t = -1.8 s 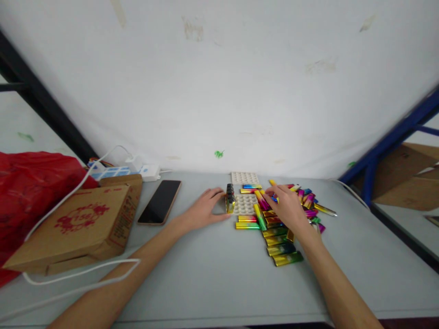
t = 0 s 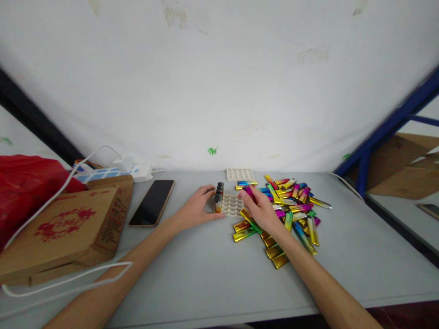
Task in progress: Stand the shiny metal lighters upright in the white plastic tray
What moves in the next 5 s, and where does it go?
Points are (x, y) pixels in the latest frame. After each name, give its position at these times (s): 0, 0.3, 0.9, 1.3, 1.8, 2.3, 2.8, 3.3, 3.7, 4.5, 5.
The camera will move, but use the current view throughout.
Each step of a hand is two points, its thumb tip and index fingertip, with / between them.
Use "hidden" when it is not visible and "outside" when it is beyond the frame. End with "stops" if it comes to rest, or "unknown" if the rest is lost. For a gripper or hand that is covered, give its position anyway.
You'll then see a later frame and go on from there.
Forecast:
purple and gold lighter: (250, 195) (252, 199) (249, 199) (244, 193) (231, 190) (228, 191) stops
green and gold lighter: (251, 222) (251, 222) (251, 222) (251, 222) (251, 222) (251, 222) (251, 222) (251, 222) (246, 221) (239, 196) (252, 191)
right hand: (238, 190)/(244, 201) (238, 193)/(253, 209) (238, 193)/(244, 204) (242, 189)/(236, 192) (229, 184)/(234, 195) (229, 189)/(233, 194) (228, 190)/(231, 190) (228, 194)/(226, 189) (247, 219)/(248, 213) (237, 198)/(240, 194) (241, 187)/(243, 197)

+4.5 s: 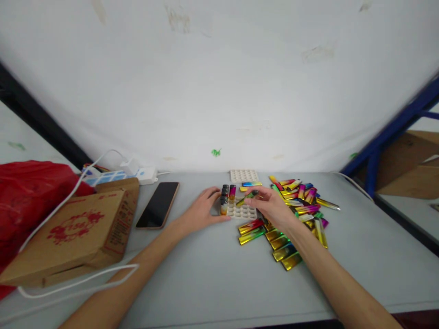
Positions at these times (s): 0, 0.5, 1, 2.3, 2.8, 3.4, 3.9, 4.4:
green and gold lighter: (246, 199) (257, 194) (258, 204) (244, 201) (237, 197) (232, 197) stops
right hand: (242, 200)/(245, 196) (246, 189)/(248, 198) (243, 198)/(258, 213) (242, 197)/(240, 195) (242, 196)/(242, 191) (234, 199)/(232, 192) (247, 218)/(247, 218) (249, 229)/(245, 232)

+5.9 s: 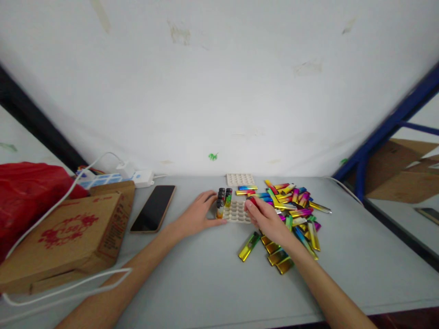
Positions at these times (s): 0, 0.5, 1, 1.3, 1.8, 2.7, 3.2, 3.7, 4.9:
red and gold lighter: (250, 204) (257, 209) (256, 210) (257, 208) (256, 199) (230, 206) stops
green and gold lighter: (249, 246) (249, 246) (249, 246) (249, 246) (249, 246) (249, 246) (248, 234) (242, 222) (255, 206)
right hand: (244, 200)/(249, 214) (243, 202)/(257, 218) (242, 205)/(253, 218) (241, 202)/(249, 212) (250, 199)/(249, 204) (227, 207)/(231, 208) (249, 246)/(248, 242) (244, 231)/(243, 226) (243, 200)/(254, 214)

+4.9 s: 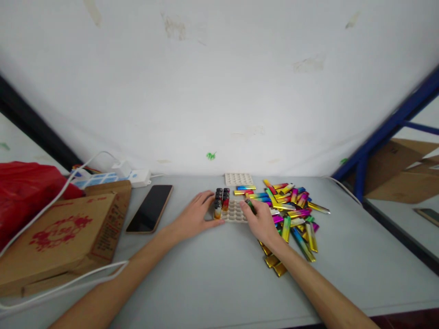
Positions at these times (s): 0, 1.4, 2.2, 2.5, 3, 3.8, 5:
green and gold lighter: (251, 207) (229, 209) (225, 207) stops
silver and gold lighter: hidden hidden (282, 200) (284, 206) (260, 194) (249, 207) (252, 211)
right hand: (240, 201)/(251, 215) (228, 205)/(233, 214) (272, 198)/(270, 200) (282, 207)/(278, 207) (259, 195)/(258, 194) (246, 198)/(237, 203) (238, 206)/(251, 219)

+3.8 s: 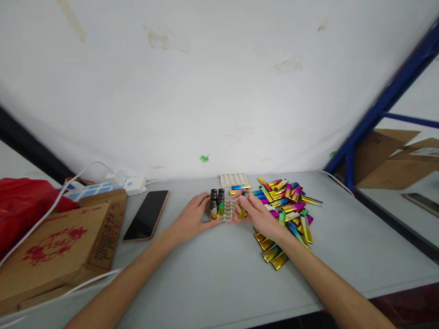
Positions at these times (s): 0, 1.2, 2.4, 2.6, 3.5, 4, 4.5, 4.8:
silver and gold lighter: (244, 206) (247, 209) (227, 211) (225, 212) stops
blue and gold lighter: (241, 187) (241, 187) (241, 187) (241, 187) (241, 187) (241, 187) (237, 186) (238, 176)
right hand: (239, 197)/(232, 202) (233, 205)/(247, 217) (226, 211)/(227, 213) (224, 211)/(225, 214) (257, 188)/(254, 183) (247, 187)/(242, 189) (241, 185)/(239, 187) (238, 179)/(239, 180)

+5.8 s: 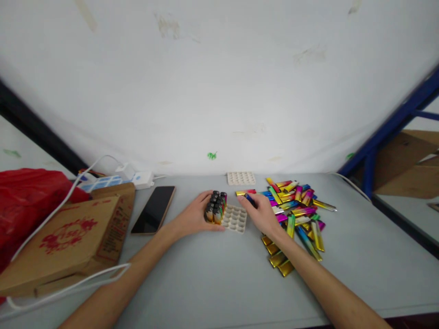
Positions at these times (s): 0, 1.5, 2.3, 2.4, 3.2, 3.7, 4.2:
blue and gold lighter: (252, 201) (234, 204) stops
red and gold lighter: (246, 193) (246, 193) (245, 194) (245, 192) (255, 191) (247, 205) (247, 205)
right hand: (237, 196)/(250, 210) (233, 204)/(237, 208) (249, 194)/(244, 191) (248, 194)/(242, 192) (253, 181)/(255, 191) (241, 185)/(247, 211) (241, 194)/(250, 212)

